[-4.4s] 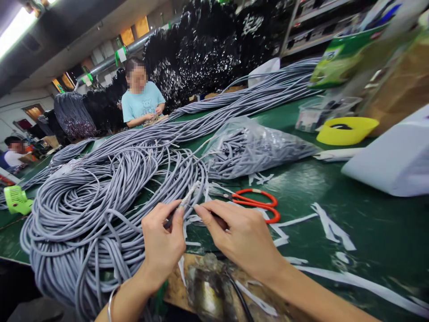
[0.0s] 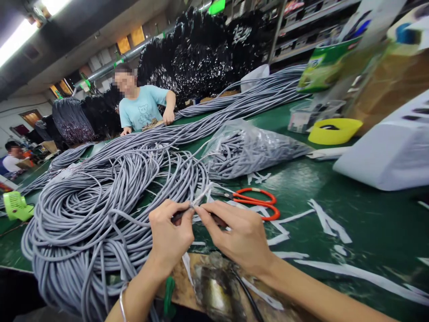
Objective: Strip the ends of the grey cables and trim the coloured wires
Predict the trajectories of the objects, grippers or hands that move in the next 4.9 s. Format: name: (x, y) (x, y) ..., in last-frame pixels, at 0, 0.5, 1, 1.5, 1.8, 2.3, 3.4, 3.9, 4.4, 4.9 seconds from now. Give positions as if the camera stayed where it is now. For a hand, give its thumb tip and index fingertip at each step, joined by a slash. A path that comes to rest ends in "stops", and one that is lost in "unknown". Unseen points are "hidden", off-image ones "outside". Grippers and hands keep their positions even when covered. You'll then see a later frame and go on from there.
grey cable with coloured wires: (185, 211) (182, 200) (186, 208) (181, 201) (188, 205) (187, 206) (163, 186) (184, 198) (187, 202) (180, 194)
thin dark blade tool: (214, 217) (222, 212) (218, 218) (224, 210) (222, 210) (220, 212) hidden (221, 209) (221, 209) (229, 207)
left hand: (187, 207)/(192, 208) (186, 201)/(189, 201) (188, 207)/(193, 206) (184, 201)/(188, 201) (190, 204)/(194, 206) (195, 204)/(197, 210) (178, 189)/(178, 197) (191, 196)/(190, 202) (200, 204)/(198, 206) (188, 193)/(187, 207)
right hand: (198, 212)/(198, 224) (206, 198)/(206, 209) (201, 215)/(199, 225) (206, 197)/(207, 204) (202, 199)/(201, 207) (200, 201)/(197, 213) (202, 239)/(198, 242) (201, 197)/(201, 206) (200, 198)/(194, 207) (208, 196)/(211, 203)

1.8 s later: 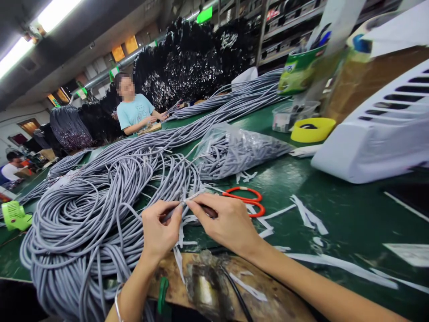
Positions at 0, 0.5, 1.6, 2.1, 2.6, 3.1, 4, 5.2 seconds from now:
grey cable with coloured wires: (177, 207) (175, 208) (154, 190) (171, 201) (175, 204) (168, 197) (168, 202) (174, 200)
left hand: (179, 206)/(183, 208) (181, 206)/(186, 212) (167, 193)/(168, 200) (176, 199)/(178, 205) (185, 205)/(185, 208) (174, 195)/(176, 209) (165, 203)/(172, 202) (172, 203)/(176, 201)
right hand: (189, 201)/(189, 209) (186, 203)/(185, 214) (183, 237)/(184, 241) (187, 199)/(188, 207) (185, 200)/(182, 208) (191, 198)/(195, 204) (187, 204)/(184, 207) (183, 235)/(183, 245)

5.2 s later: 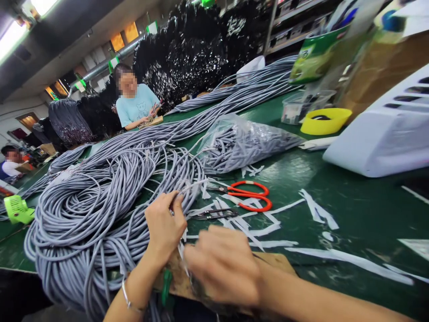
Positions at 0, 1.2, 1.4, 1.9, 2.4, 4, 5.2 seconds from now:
grey cable with coloured wires: (177, 196) (177, 201) (172, 197) (182, 200) (172, 201) (179, 229) (167, 222)
thin dark blade tool: hidden hidden (214, 225) (210, 206) (233, 238) (222, 276) (219, 209)
left hand: (175, 199)/(180, 196) (174, 197)/(183, 206) (171, 194)/(180, 202) (182, 199)/(188, 214) (174, 198)/(176, 211) (183, 227)/(192, 227) (171, 223)/(180, 219)
right hand: (189, 232)/(188, 241) (194, 228)/(191, 236) (186, 218)/(196, 229) (194, 199)/(189, 202) (208, 201)/(203, 201) (205, 241)/(188, 229) (190, 206)/(189, 212)

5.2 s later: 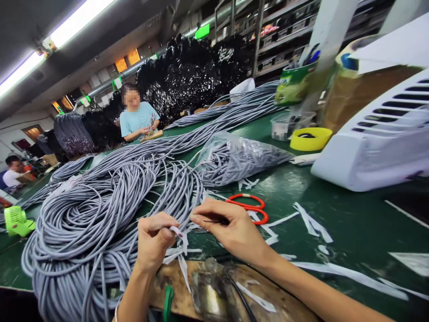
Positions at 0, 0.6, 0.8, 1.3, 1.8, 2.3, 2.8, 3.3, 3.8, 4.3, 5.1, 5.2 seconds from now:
grey cable with coloured wires: (170, 230) (180, 230) (181, 232) (188, 234) (190, 234) (180, 225) (177, 224) (183, 224) (182, 221) (184, 219) (186, 222) (188, 220)
left hand: (174, 231)/(182, 228) (194, 231)/(201, 232) (193, 232)/(201, 235) (195, 235)/(206, 235) (193, 234)/(202, 232) (180, 221)/(189, 221) (181, 221)/(191, 225) (179, 224)/(187, 221) (176, 224)/(185, 216) (176, 224)/(181, 214) (183, 224)/(185, 214) (186, 224)/(187, 215)
right hand: (191, 216)/(190, 222) (198, 217)/(196, 219) (198, 213)/(196, 219) (193, 212)/(216, 233) (192, 208)/(214, 230) (193, 218)/(197, 231) (198, 212)/(198, 221) (193, 212)/(203, 229) (201, 214)/(199, 221) (204, 216)/(200, 221) stops

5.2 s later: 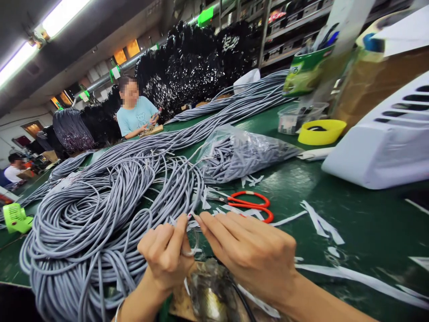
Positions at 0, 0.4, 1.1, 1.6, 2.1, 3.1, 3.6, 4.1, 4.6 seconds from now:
grey cable with coloured wires: (186, 221) (188, 221) (173, 219) (193, 233) (175, 216) (183, 224) (164, 227) (176, 228) (172, 229)
black thread snips: hidden hidden hidden hidden hidden (210, 230) (198, 218) (202, 226) (270, 240)
thin dark blade tool: hidden (220, 223) (224, 208) (217, 237) (209, 275) hidden hidden hidden hidden
left hand: (184, 226)/(185, 215) (181, 224)/(187, 217) (172, 219)/(184, 229) (193, 230)/(200, 234) (173, 211)/(185, 224) (174, 228)/(190, 225) (169, 225)/(180, 250) (179, 229)/(194, 254) (176, 226)/(180, 226)
right hand: (203, 217)/(201, 220) (200, 213)/(202, 225) (199, 208)/(197, 210) (210, 220)/(205, 235) (203, 241)/(204, 263) (213, 224)/(211, 230) (189, 215)/(189, 222) (190, 224)/(189, 227) (211, 210)/(213, 211)

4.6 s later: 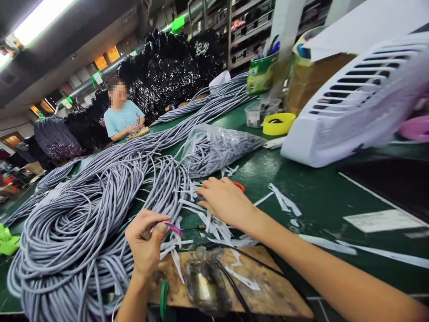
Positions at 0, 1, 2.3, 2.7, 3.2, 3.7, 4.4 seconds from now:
grey cable with coloured wires: (162, 224) (171, 215) (159, 213) (163, 211) (157, 211) (166, 218) (164, 218)
red-handled scissors: (239, 187) (239, 187) (239, 187) (212, 187) (210, 174) (199, 213) (200, 209)
left hand: (165, 221)/(169, 221) (177, 211)/(182, 208) (167, 211)/(161, 211) (171, 213)/(165, 209) (163, 209)/(167, 217) (168, 215)/(174, 233) (165, 211)/(169, 232)
right hand: (198, 204)/(200, 204) (177, 205)/(189, 214) (186, 199)/(189, 207) (203, 197)/(203, 193) (207, 182)/(205, 180) (186, 209)/(194, 211) (189, 206)/(199, 209)

